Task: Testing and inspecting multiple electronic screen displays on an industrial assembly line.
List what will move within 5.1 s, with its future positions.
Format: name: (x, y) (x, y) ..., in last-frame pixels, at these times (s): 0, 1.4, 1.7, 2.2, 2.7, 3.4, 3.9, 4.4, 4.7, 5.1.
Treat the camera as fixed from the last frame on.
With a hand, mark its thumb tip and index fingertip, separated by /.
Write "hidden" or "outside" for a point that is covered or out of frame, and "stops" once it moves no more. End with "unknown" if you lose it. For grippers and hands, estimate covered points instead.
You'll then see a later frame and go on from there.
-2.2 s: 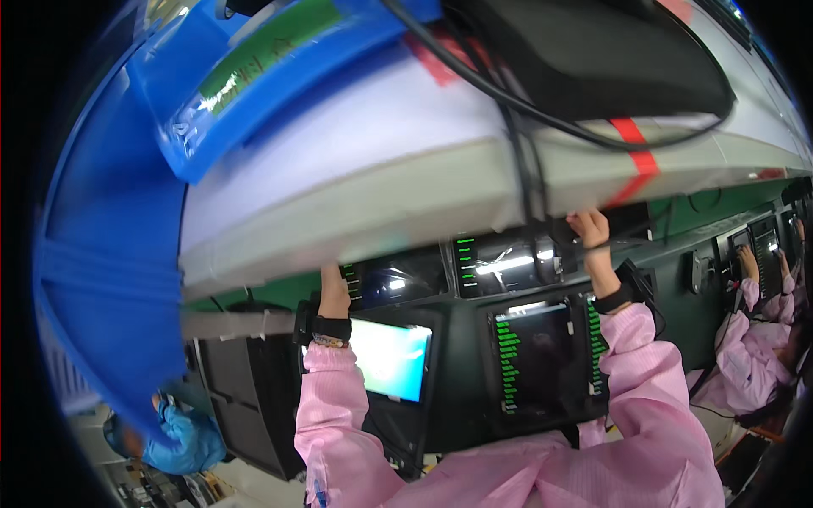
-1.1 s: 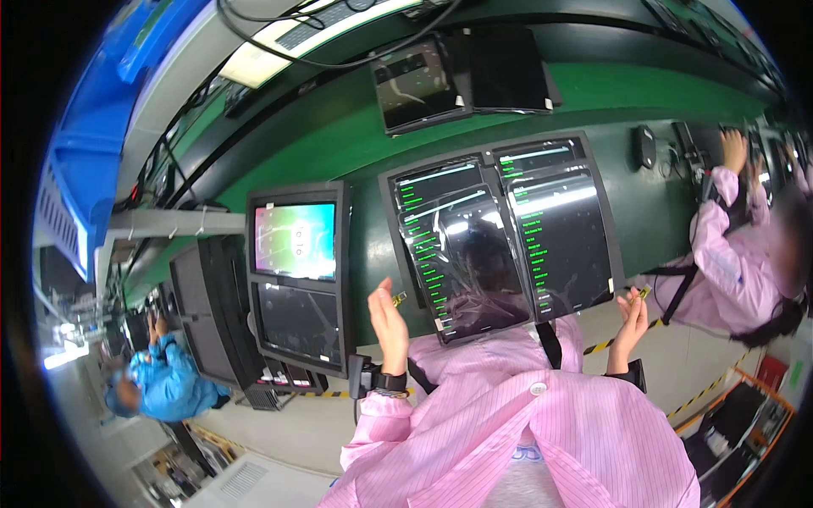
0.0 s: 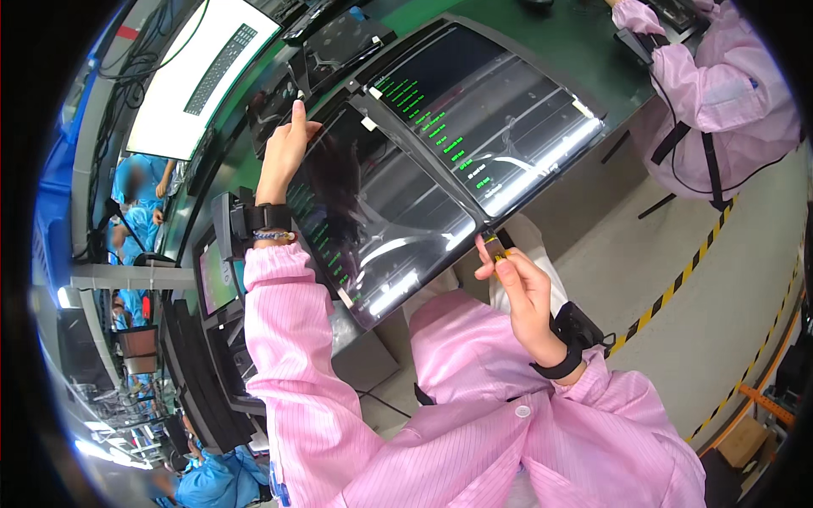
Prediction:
black tablet with protective film: (375, 216) (399, 245) (399, 245) (373, 220) (370, 202) (363, 208) (369, 205) (367, 219) stops
small yellow test dongle: (493, 246) (480, 282) (482, 276) (485, 256) stops
small yellow test dongle: hidden hidden hidden (585, 179) (603, 149) stops
left hand: (298, 102)/(314, 128) (324, 159)/(362, 164) (461, 296)/(459, 245) (464, 279)/(466, 249) (452, 270)/(453, 240) (452, 269)/(451, 240) (456, 266)/(457, 231) (580, 166)/(572, 130) (581, 153)/(574, 130) (363, 187)/(392, 102)
right hand: (501, 262)/(482, 270) (480, 284)/(471, 299) (488, 263)/(477, 281) (599, 181)/(601, 164) (607, 165)/(598, 159) (599, 160)/(604, 158) (589, 145)/(596, 142) (589, 142)/(583, 140) (591, 138)/(585, 136) (605, 140)/(596, 140)

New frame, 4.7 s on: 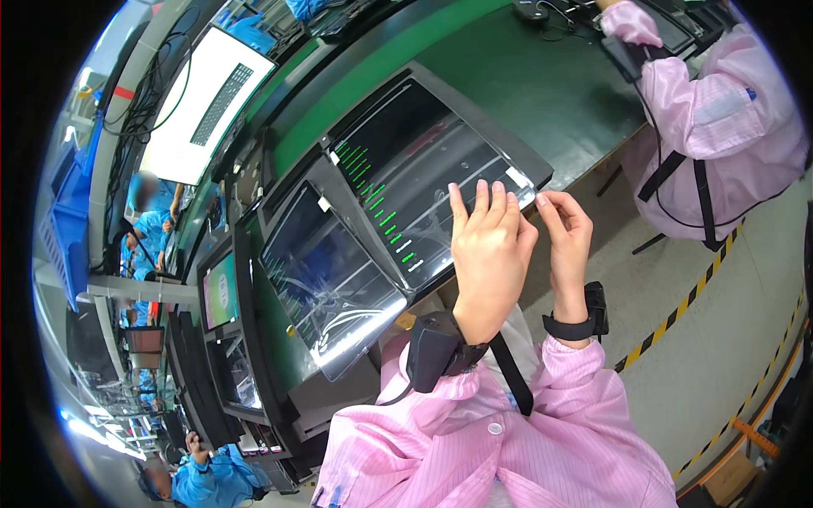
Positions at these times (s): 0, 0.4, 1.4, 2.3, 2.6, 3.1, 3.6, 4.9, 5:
small shiny metal fixture: hidden hidden hidden (212, 314) (197, 302) (265, 268) stops
left hand: (521, 219)/(514, 195) (287, 278)/(295, 220) (283, 395)/(271, 394) (219, 316)/(213, 307) (206, 306)/(194, 292) (266, 277)/(252, 252) (257, 277)/(254, 269) (323, 376)/(323, 349) (329, 375)/(329, 349)
right hand: (539, 199)/(536, 195) (564, 196)/(556, 194) (477, 288)/(482, 272) (487, 302)/(494, 288) (544, 285)/(528, 289) (565, 278)/(551, 283) (603, 244)/(586, 250) (454, 254)/(452, 244) (455, 256)/(450, 246)

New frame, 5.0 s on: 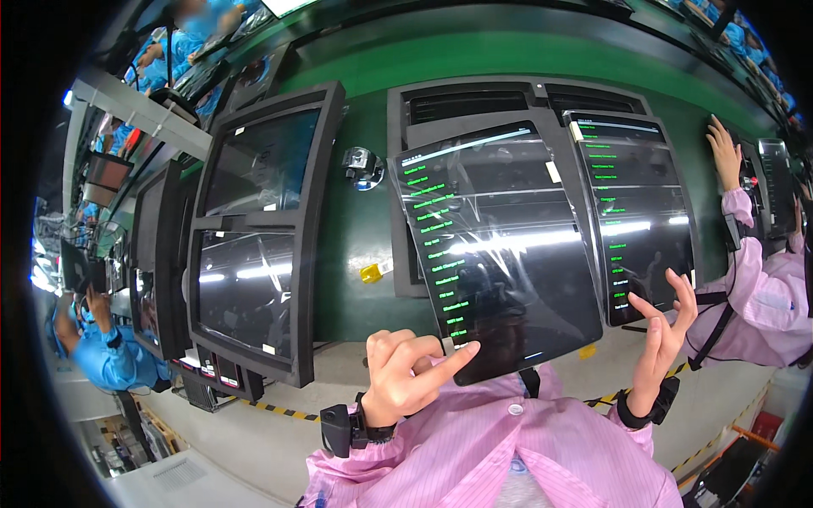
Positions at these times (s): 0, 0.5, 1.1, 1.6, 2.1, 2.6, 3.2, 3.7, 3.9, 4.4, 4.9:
black tablet with protective film: (500, 249) (500, 249) (501, 232) (493, 239) (507, 203) (568, 126) stops
black tablet with protective film: (634, 213) (634, 213) (618, 221) (617, 218) (613, 215) (643, 200) stops
left hand: (432, 364)/(471, 343) (398, 334)/(420, 309) (400, 211)/(389, 206) (381, 229)/(388, 229) (385, 201)/(393, 202) (443, 131)/(444, 114) (478, 189)/(478, 175) (503, 220)/(502, 214) (520, 318)/(538, 284) (545, 339)/(555, 314) (517, 324)/(530, 292)
right hand: (655, 318)/(638, 298) (661, 302)/(645, 280) (650, 274)/(685, 220) (668, 240)/(674, 212) (672, 225)/(667, 213) (623, 141)/(618, 121) (634, 193)/(627, 178) (637, 220)/(633, 219) (686, 289)/(681, 268) (666, 300)/(673, 261) (661, 301)/(671, 260)

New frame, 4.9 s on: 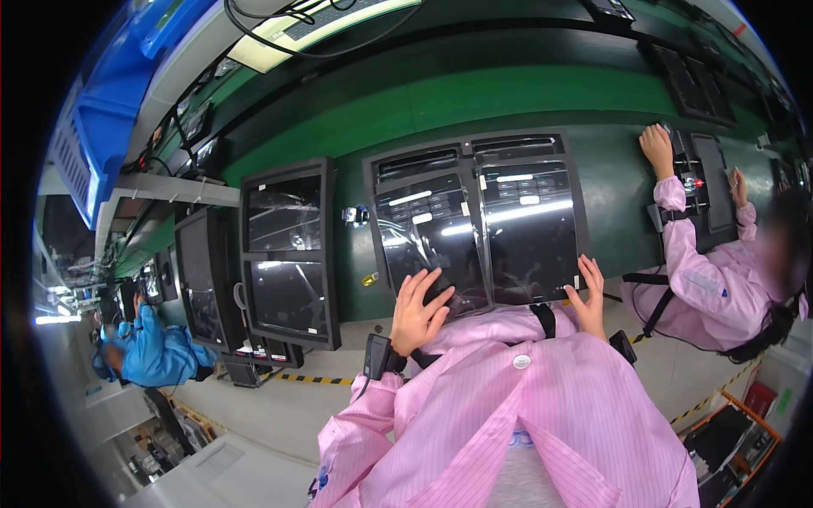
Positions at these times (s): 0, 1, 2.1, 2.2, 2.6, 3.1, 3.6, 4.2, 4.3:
small yellow test dongle: (488, 322) (488, 322) (488, 322) (488, 322) (488, 322) (488, 322) (515, 362) (595, 241) (595, 241)
left hand: (446, 310)/(453, 292) (435, 271)/(438, 252) (535, 247)/(543, 217) (538, 248)/(548, 218) (547, 247)/(558, 219) (499, 264)/(516, 240) (489, 256)/(502, 229) (405, 255)/(386, 253) (405, 254)/(386, 254)
right hand: (569, 291)/(579, 262) (540, 255)/(532, 235) (579, 305)/(571, 306) (574, 305)/(562, 307) (564, 322)/(551, 323) (490, 313)/(484, 315) (521, 360)/(514, 359) (602, 246)/(598, 253) (602, 249)/(598, 256)

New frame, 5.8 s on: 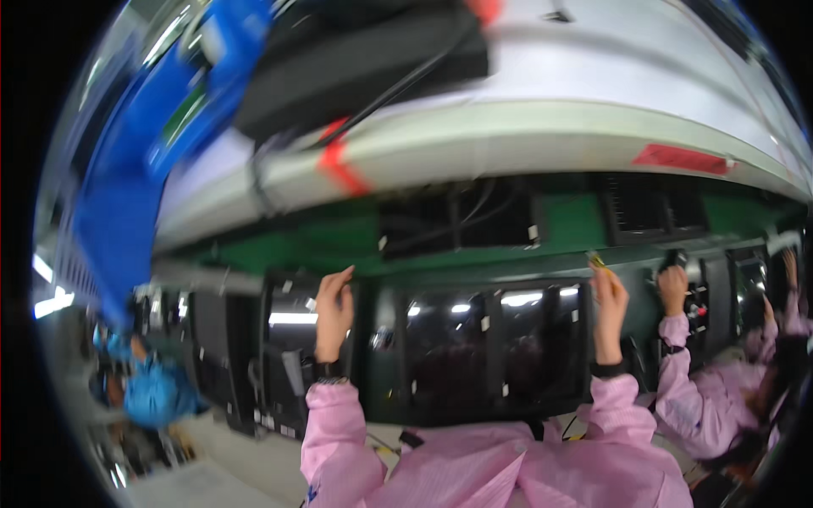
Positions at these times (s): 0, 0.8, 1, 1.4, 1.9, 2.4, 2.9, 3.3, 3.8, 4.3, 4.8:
small yellow test dongle: (596, 260) (546, 355) (543, 350) (609, 337) hidden hidden hidden hidden (604, 417) (596, 427) hidden
small yellow test dongle: hidden (572, 376) (566, 376) (626, 359) hidden hidden hidden hidden (610, 436) (599, 447) hidden
black foam tray: (654, 207) (654, 207) (654, 207) (654, 207) (625, 216) (620, 230) (543, 330) (498, 376) (505, 376) stops
black tablet with green test text: (634, 206) (634, 206) (634, 206) (634, 206) (599, 214) (588, 228) (492, 340) (452, 387) (455, 394) stops
black tablet with green test text: (683, 206) (683, 206) (683, 206) (683, 206) (659, 211) (655, 226) (595, 314) (546, 366) stops
left hand: (346, 289)/(351, 269) (378, 362)/(382, 342) (377, 364)/(382, 343) (459, 310)/(463, 291) (552, 218)/(529, 224) (547, 204)/(526, 219) (424, 372)/(422, 388) (403, 407)/(400, 402) (493, 393)/(494, 379) (487, 395)/(476, 384) (512, 394)/(505, 387)
right hand: (600, 270)/(590, 266) (553, 359)/(550, 354) (551, 360)/(551, 352) (618, 343)/(617, 333) (682, 211)/(685, 218) (668, 216)/(674, 217) (642, 332)/(652, 338) (603, 384)/(606, 383) (606, 421)/(621, 411) (597, 431)/(609, 424) (590, 392)/(593, 381)

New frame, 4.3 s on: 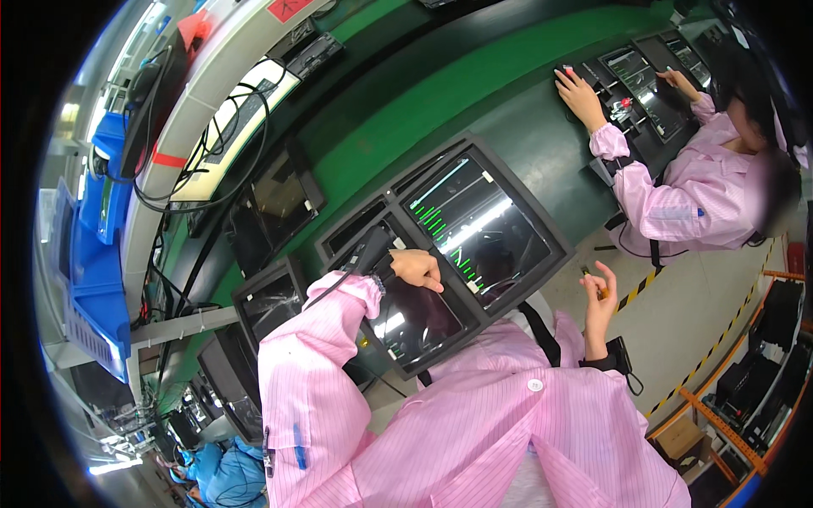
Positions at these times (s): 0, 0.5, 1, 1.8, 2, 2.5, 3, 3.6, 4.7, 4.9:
small yellow test dongle: (586, 272) hidden hidden (556, 287) (508, 340) (472, 340) (473, 333) (463, 335) stops
small yellow test dongle: (603, 293) hidden hidden (588, 283) (541, 328) hidden hidden (534, 346) (557, 292) (560, 282)
black tablet with green test text: (483, 229) (479, 226) (475, 229) (499, 245) stops
left hand: (441, 291)/(430, 288) (453, 274)/(446, 272) (444, 251)/(427, 255) (484, 320)/(481, 309) (507, 348)/(509, 340) (477, 343)/(476, 339) (478, 335)/(477, 332) (462, 352)/(450, 342) (458, 343)/(455, 334) (455, 343)/(453, 334)
right hand: (588, 276)/(599, 261) (546, 234)/(542, 221) (539, 250)/(531, 222) (563, 293)/(559, 275) (520, 338)/(522, 328) (486, 334)/(482, 333) (478, 322)/(483, 332) (520, 334)/(514, 347) (559, 292)/(559, 294) (562, 285)/(561, 286)

